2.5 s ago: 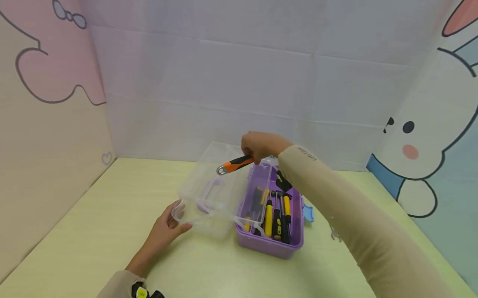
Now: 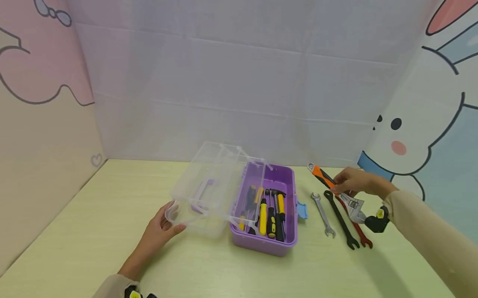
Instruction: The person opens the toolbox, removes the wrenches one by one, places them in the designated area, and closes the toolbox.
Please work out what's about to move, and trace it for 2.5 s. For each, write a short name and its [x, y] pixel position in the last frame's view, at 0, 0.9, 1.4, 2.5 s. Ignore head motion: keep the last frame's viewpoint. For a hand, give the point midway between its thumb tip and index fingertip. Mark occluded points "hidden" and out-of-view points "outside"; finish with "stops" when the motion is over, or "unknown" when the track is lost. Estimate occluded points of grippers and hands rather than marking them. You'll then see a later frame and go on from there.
orange-handled adjustable wrench: [336, 189] [363, 201] [371, 206] hidden
right hand: [335, 193] [357, 205] [364, 210] unknown

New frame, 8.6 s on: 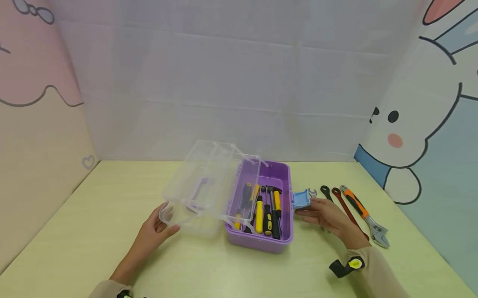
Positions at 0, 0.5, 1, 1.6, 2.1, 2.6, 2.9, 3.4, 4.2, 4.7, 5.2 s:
left hand: [172, 214] [172, 214] [171, 213] [170, 214] [171, 214] [172, 215] [172, 215] [171, 211] [171, 198] [175, 193] [182, 186]
right hand: [301, 201] [298, 197] [295, 199] [286, 198] stops

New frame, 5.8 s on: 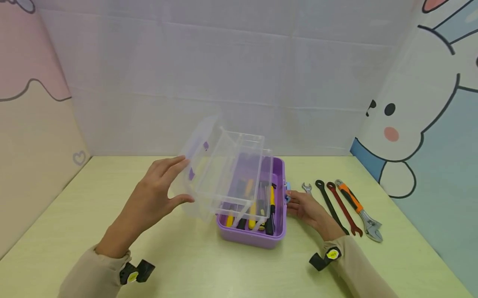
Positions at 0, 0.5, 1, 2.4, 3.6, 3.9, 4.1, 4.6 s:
left hand: [189, 182] [207, 183] [223, 186] [257, 206] [269, 221] stops

